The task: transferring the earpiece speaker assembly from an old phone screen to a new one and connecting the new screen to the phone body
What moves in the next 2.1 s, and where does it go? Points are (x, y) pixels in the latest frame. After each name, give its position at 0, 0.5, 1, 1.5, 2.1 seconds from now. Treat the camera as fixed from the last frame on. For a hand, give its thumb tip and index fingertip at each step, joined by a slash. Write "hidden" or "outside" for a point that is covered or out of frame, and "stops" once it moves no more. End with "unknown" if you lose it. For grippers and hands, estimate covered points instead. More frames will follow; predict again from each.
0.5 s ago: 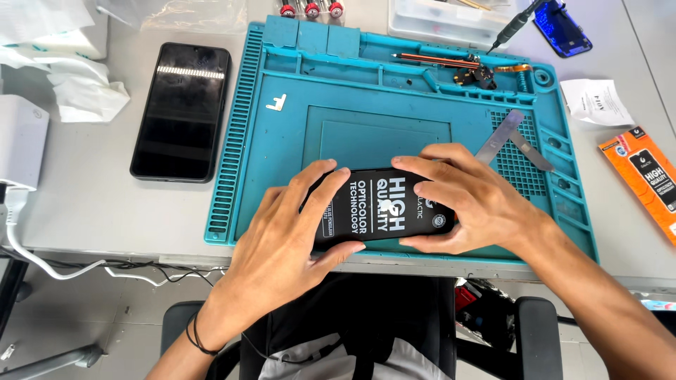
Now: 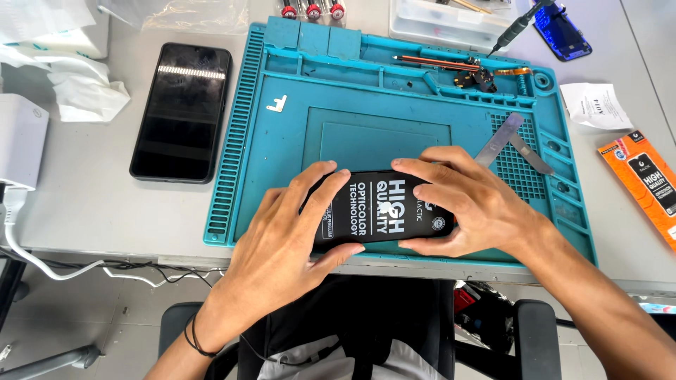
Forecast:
phone with new screen printed HIGH QUALITY: (378, 208) (377, 207) (379, 213) (391, 196) (424, 179)
left hand: (359, 248)/(343, 176) (359, 248)/(343, 176) (360, 250)/(343, 176) (365, 245)/(365, 163) (353, 211)/(386, 126)
right hand: (399, 243)/(413, 192) (400, 241)/(415, 193) (401, 245)/(411, 190) (402, 228)/(432, 190) (431, 206)/(482, 200)

